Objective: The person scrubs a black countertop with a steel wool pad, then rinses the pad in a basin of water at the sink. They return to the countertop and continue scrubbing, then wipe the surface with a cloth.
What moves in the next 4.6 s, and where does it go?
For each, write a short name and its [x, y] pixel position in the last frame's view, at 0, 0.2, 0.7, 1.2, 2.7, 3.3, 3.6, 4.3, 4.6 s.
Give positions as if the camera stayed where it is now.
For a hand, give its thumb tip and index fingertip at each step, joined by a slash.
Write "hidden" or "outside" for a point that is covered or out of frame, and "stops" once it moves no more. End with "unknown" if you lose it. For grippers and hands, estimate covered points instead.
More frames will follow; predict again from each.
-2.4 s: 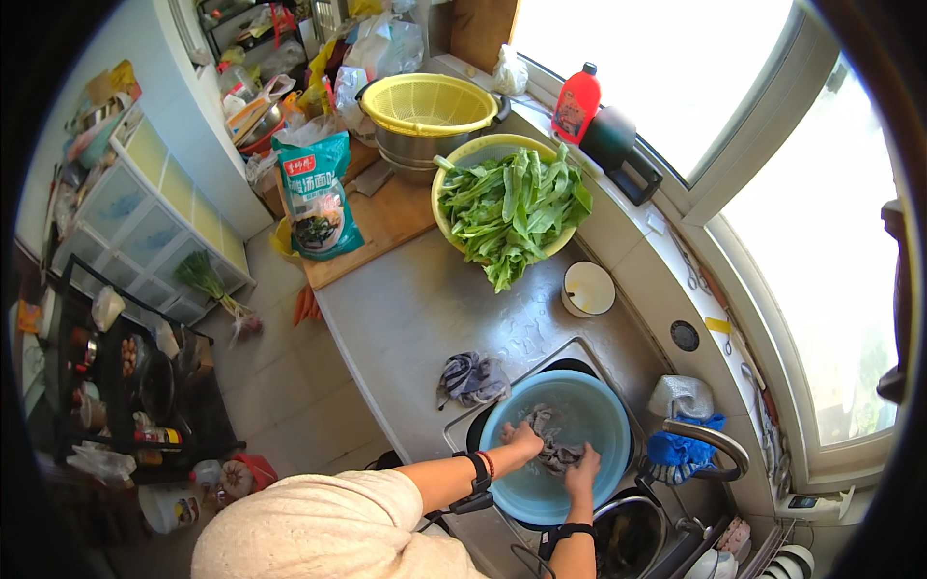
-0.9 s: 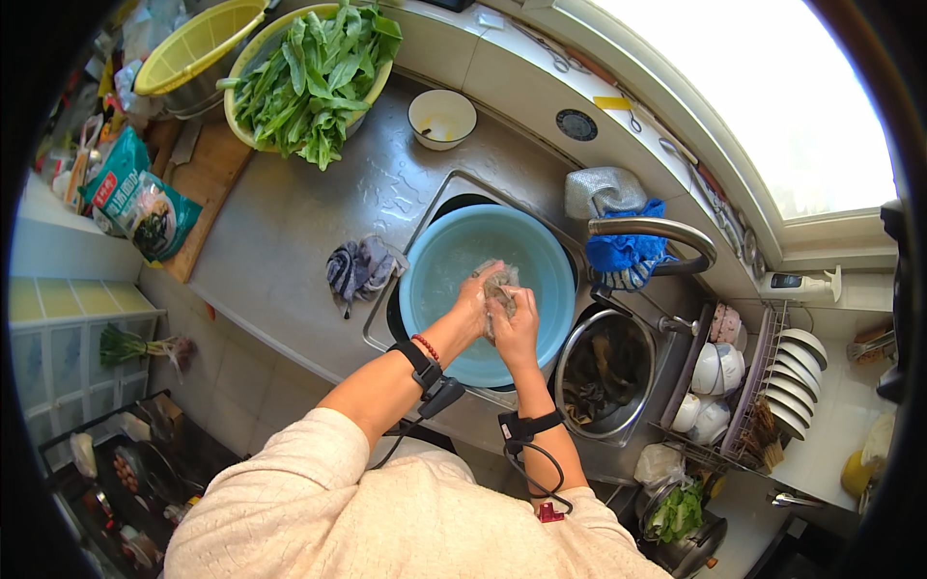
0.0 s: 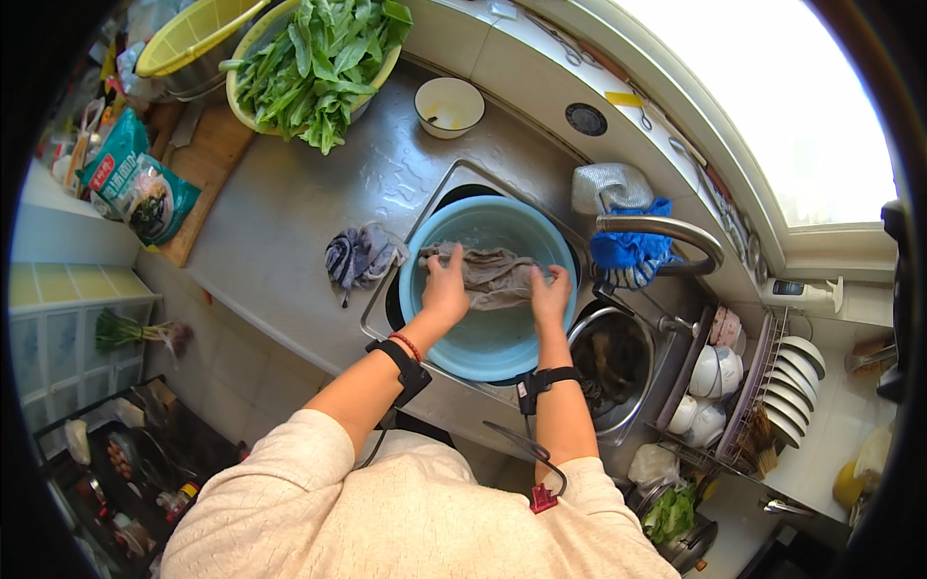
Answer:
gray-brown cloth: [492, 276] [480, 267] [487, 271] [531, 282] [525, 290] [558, 283] [504, 297] [468, 288] [479, 276]
left hand: [461, 294]/[458, 251] [463, 313]/[472, 285] [466, 290]/[464, 286] [459, 234]/[471, 229] [493, 247]/[510, 245] [510, 258]/[524, 261] [499, 272]/[511, 274] [490, 327]/[473, 318] [469, 309]/[468, 298]
right hand: [532, 270]/[550, 265] [486, 305]/[496, 278] [521, 280]/[525, 265] [598, 268]/[613, 257] [579, 278]/[573, 285] [639, 287]/[630, 289] [532, 270]/[519, 273] [470, 272]/[489, 257] [491, 256]/[506, 246]

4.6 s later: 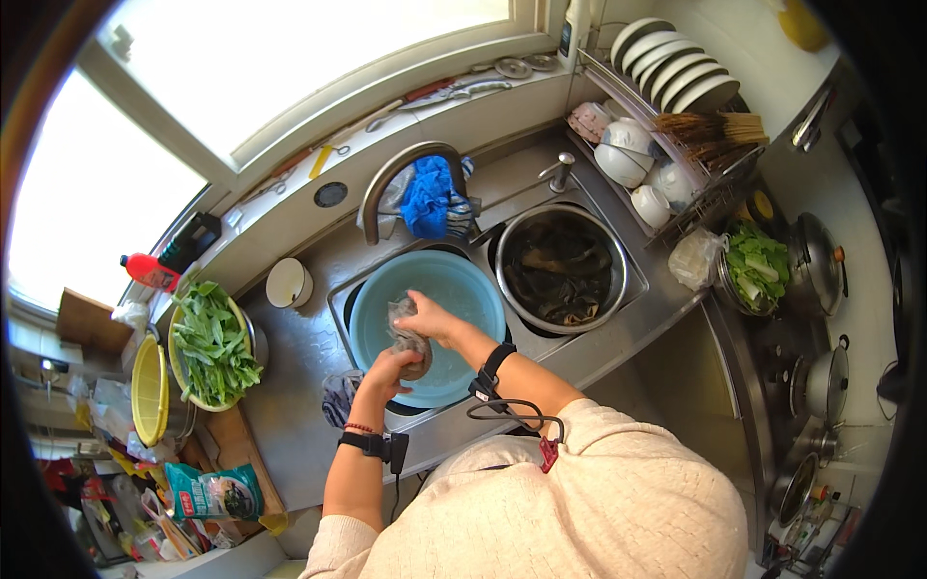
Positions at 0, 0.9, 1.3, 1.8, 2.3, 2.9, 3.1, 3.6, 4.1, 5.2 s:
gray-brown cloth: [406, 333] [411, 336] [400, 346] [421, 376] [430, 380] stops
bunch of dark seaweed: [561, 269] [561, 269] [561, 269] [561, 269] [558, 270] [536, 266] [538, 249] [556, 257] [556, 270] [550, 277]
left hand: [419, 356]/[421, 349] [428, 360]/[421, 358] [421, 362]/[402, 345] [441, 393]/[407, 385] [443, 398]/[416, 384] stops
right hand: [390, 318]/[403, 298] [401, 314]/[405, 301] [389, 313]/[397, 311] [531, 312]/[513, 277] [540, 308]/[513, 281] [550, 256]/[535, 245] [556, 243]/[545, 226] [576, 247]/[561, 244] [581, 282]/[565, 262] [542, 241]/[532, 232]

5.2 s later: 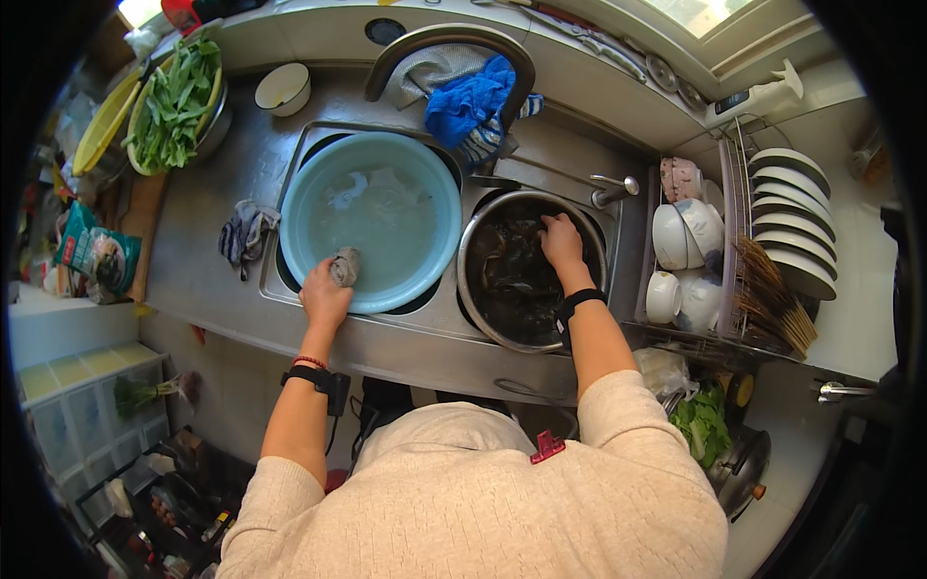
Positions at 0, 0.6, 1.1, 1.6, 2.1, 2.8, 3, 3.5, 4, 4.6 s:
right hand: [542, 232]/[541, 216] [565, 205]/[564, 208] [528, 252]/[514, 228] [510, 271]/[499, 245] [546, 248]/[558, 234] [539, 289]/[539, 259] [525, 319]/[505, 279] [517, 277]/[516, 260] [484, 273]/[479, 258] [528, 258]/[570, 247]

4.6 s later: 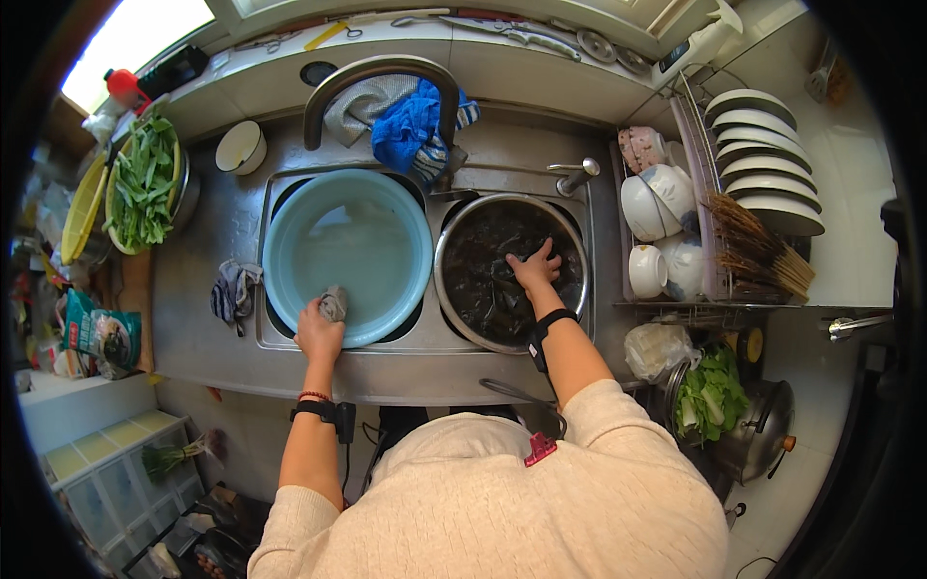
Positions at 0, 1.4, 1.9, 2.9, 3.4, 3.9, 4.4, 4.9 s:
right hand: [510, 261]/[550, 241] [510, 272]/[489, 239] [515, 324]/[508, 263] [586, 271]/[579, 244] [501, 304]/[520, 254] [511, 296]/[521, 248] [509, 303]/[528, 247] [490, 316]/[464, 257]

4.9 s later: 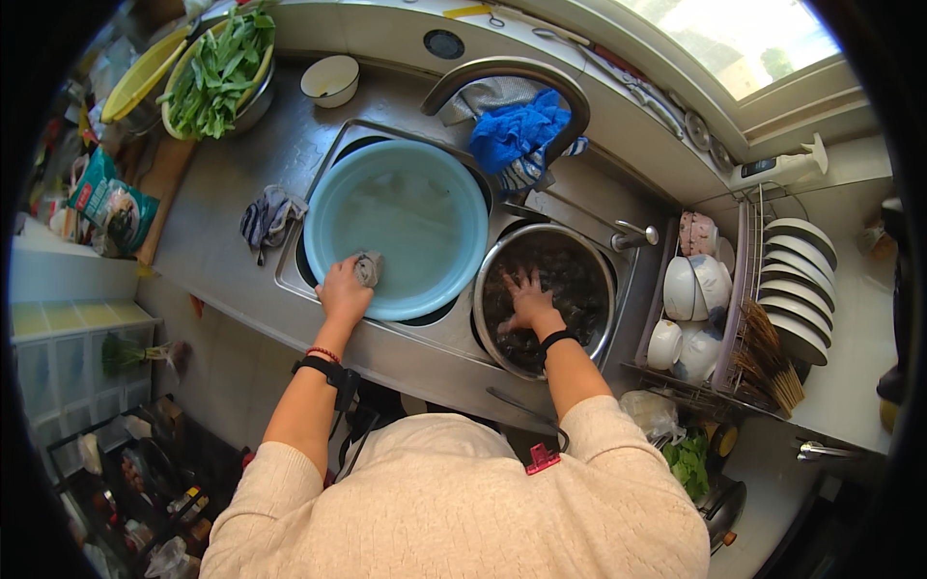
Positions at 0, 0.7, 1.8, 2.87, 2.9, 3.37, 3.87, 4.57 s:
gray-brown cloth: [366, 269] [374, 264] [398, 218] [411, 188] [411, 190] [423, 188] [413, 227] [117, 309]
left hand: [360, 288]/[354, 259] [380, 279]/[367, 254] [390, 211]/[409, 212] [415, 196]/[420, 197] [418, 199]/[422, 202] [422, 221]/[394, 200] [415, 230]/[416, 225] [118, 302]/[128, 291]
right hand: [504, 333]/[500, 270] [555, 288]/[558, 277] [463, 197]/[436, 181] [417, 167]/[419, 161] [417, 166]/[420, 163] [417, 174]/[422, 169] [430, 174]/[434, 170] [110, 339]/[101, 330]

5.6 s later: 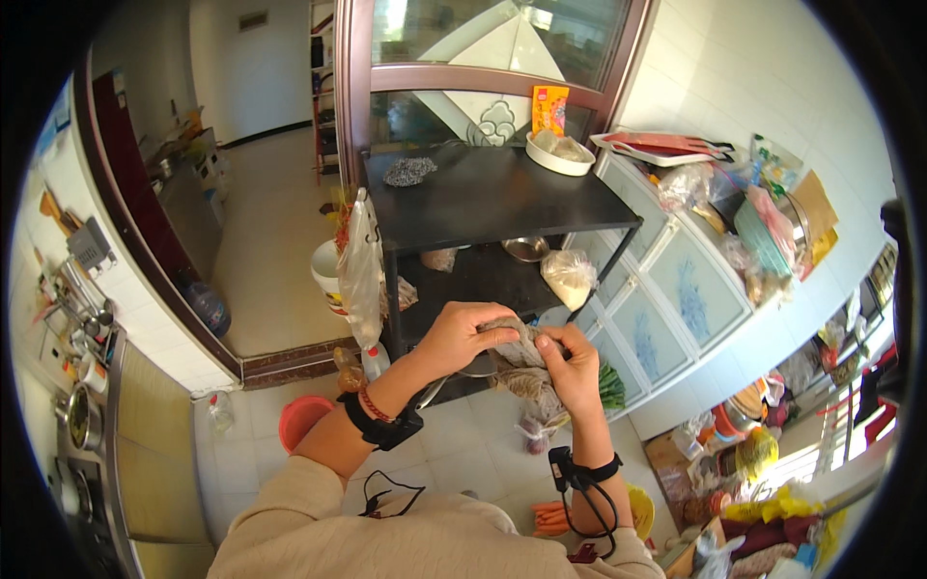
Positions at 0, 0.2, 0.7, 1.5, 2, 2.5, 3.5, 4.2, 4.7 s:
gray-brown cloth: [524, 362] [555, 255] [535, 219] [538, 194] [538, 192] [545, 167] hidden hidden hidden
steel wool pad: [408, 171] [408, 171] [408, 171] [408, 171] [414, 180] [484, 165] outside outside outside
left hand: [515, 336]/[512, 319] [505, 238]/[500, 214] [387, 237]/[375, 223] [393, 181]/[391, 169] [419, 192]/[408, 178] [473, 157]/[481, 161] outside outside outside
right hand: [537, 341]/[540, 335] [580, 251]/[583, 246] [521, 233]/[532, 218] [551, 190]/[552, 174] [547, 196]/[542, 181] [543, 159]/[492, 156] unknown

